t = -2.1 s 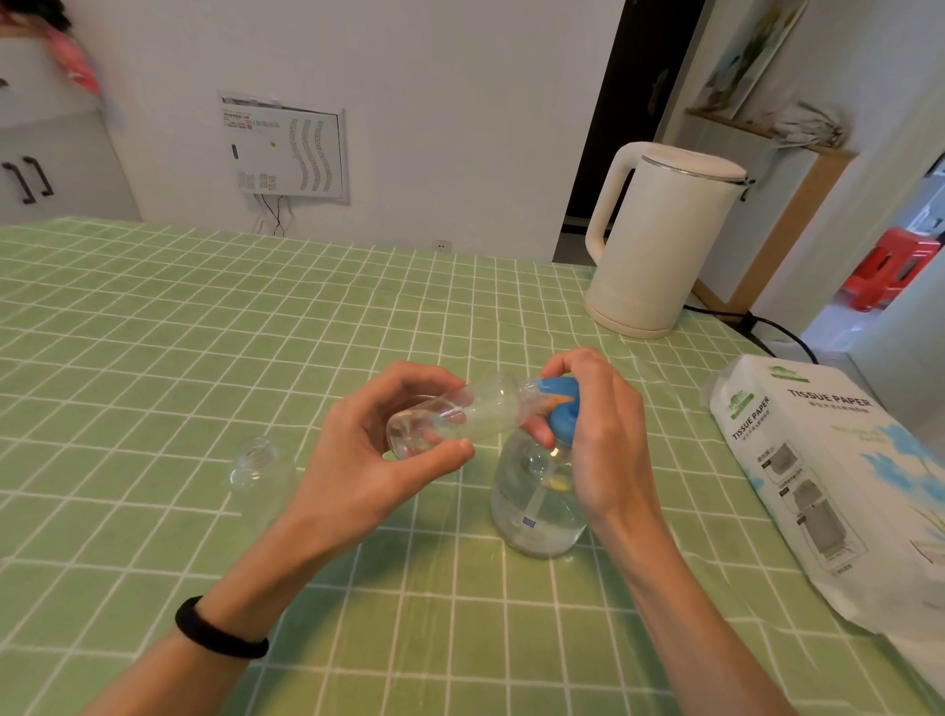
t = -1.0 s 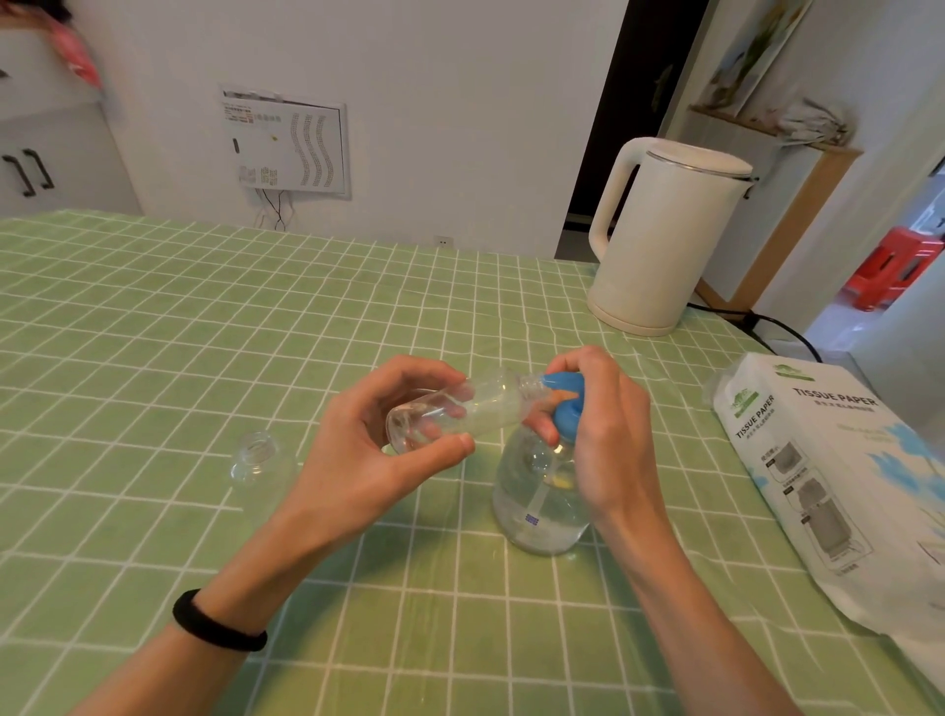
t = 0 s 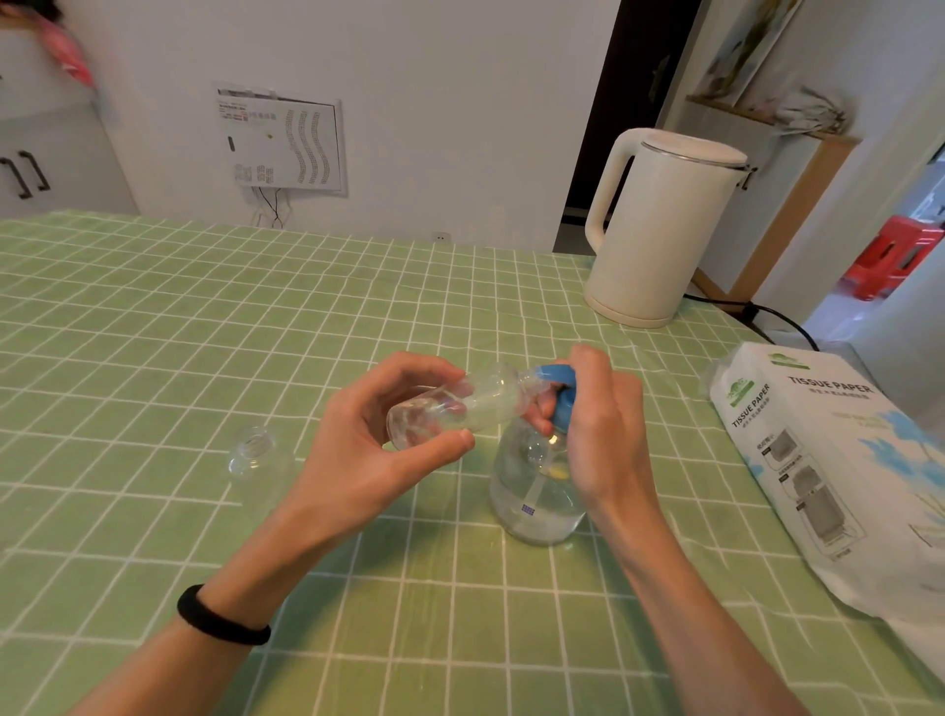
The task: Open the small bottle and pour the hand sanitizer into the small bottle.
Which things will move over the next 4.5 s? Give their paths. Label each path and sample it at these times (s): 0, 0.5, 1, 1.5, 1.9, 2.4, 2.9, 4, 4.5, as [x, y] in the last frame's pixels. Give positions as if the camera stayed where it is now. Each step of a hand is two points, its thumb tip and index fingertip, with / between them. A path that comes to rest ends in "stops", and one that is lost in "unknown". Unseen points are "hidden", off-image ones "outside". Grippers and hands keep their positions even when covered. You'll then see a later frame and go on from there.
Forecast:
right hand: [576, 350]/[553, 425] [564, 362]/[551, 427] [563, 363]/[549, 425] [571, 353]/[554, 425] [587, 338]/[553, 430] [569, 354]/[553, 427] [564, 360]/[550, 430] [559, 366]/[550, 427] [565, 360]/[548, 426]

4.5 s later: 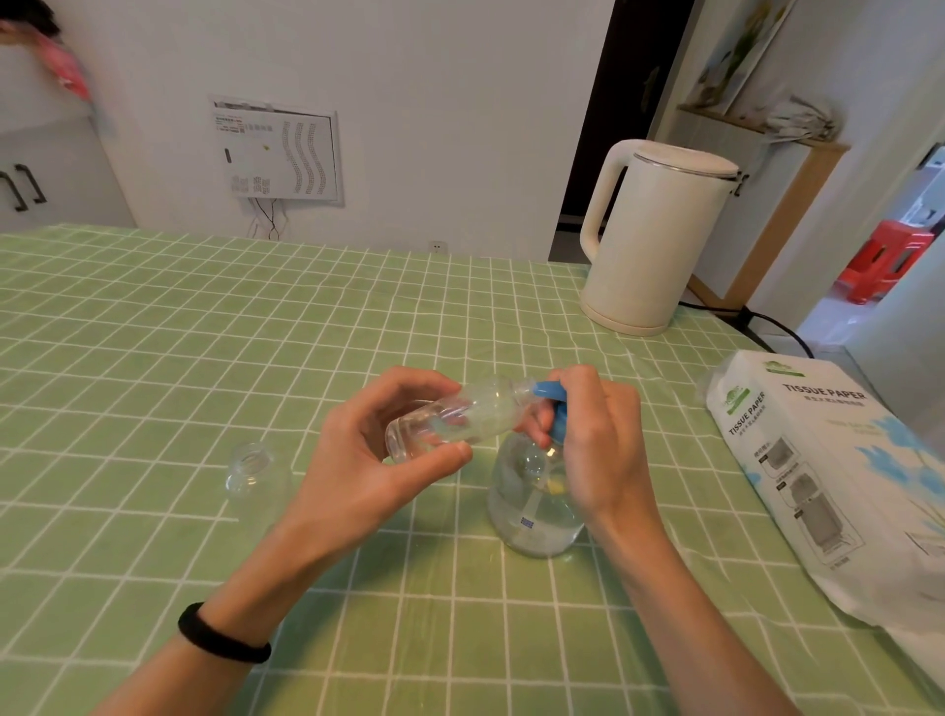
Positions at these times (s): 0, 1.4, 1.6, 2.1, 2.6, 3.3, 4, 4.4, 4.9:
left hand: [465, 446]/[453, 388] [464, 447]/[453, 390] [464, 445]/[453, 388] [464, 444]/[455, 385] [464, 447]/[455, 390] [462, 443]/[453, 385] [481, 460]/[476, 378] [478, 462]/[472, 377] [470, 457]/[468, 378]
right hand: [562, 372]/[545, 438] [564, 368]/[549, 446] [574, 355]/[549, 442] [567, 361]/[550, 446] [559, 373]/[551, 442] [568, 359]/[545, 443] [572, 356]/[545, 438] [560, 375]/[545, 443] [557, 376]/[538, 440]

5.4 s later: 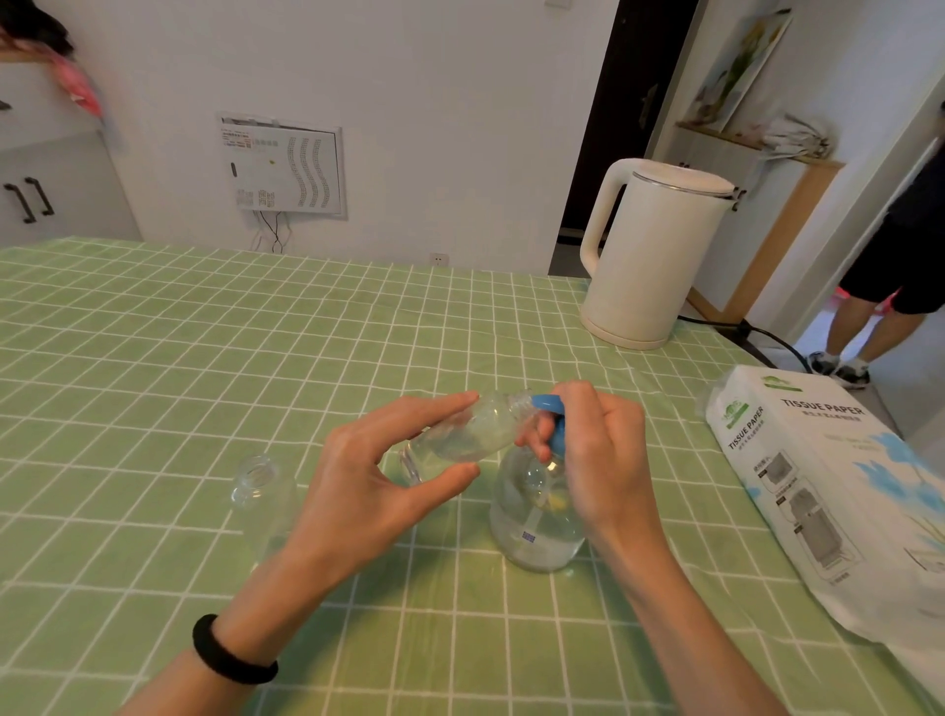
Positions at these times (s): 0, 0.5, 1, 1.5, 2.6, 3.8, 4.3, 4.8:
right hand: [559, 389]/[540, 452] [572, 374]/[549, 455] [579, 372]/[541, 455] [573, 375]/[541, 455] [571, 374]/[543, 455] [572, 370]/[544, 455] [572, 371]/[543, 455] [565, 379]/[545, 455]

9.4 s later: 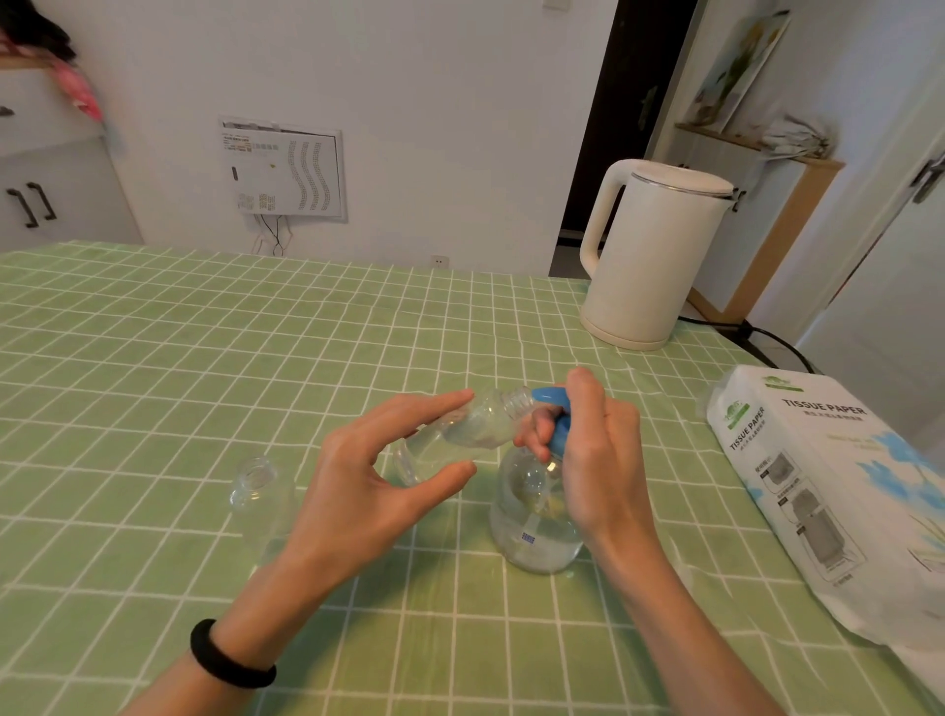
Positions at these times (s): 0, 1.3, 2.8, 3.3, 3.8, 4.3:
right hand: [570, 371]/[540, 453] [569, 369]/[542, 454] [569, 379]/[547, 455] [561, 387]/[543, 456] stops

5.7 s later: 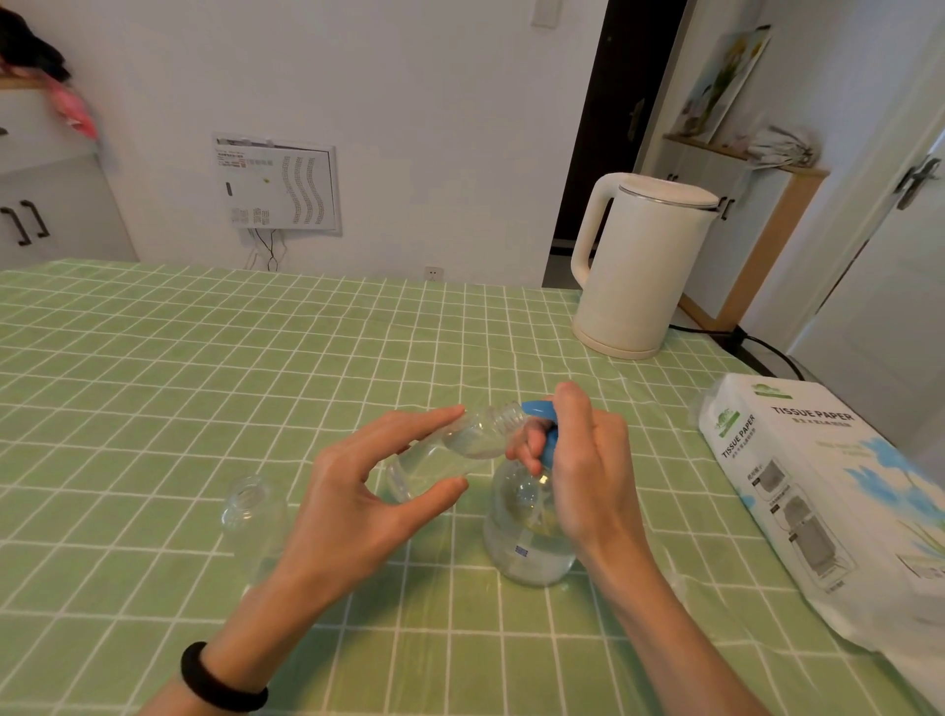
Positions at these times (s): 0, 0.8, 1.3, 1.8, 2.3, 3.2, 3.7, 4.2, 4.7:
right hand: [559, 385]/[537, 468] [552, 393]/[533, 467] [558, 380]/[531, 469] [565, 378]/[534, 469] [562, 383]/[535, 470] [549, 401]/[540, 468] [548, 400]/[536, 469] [550, 395]/[537, 470] [556, 387]/[533, 470]

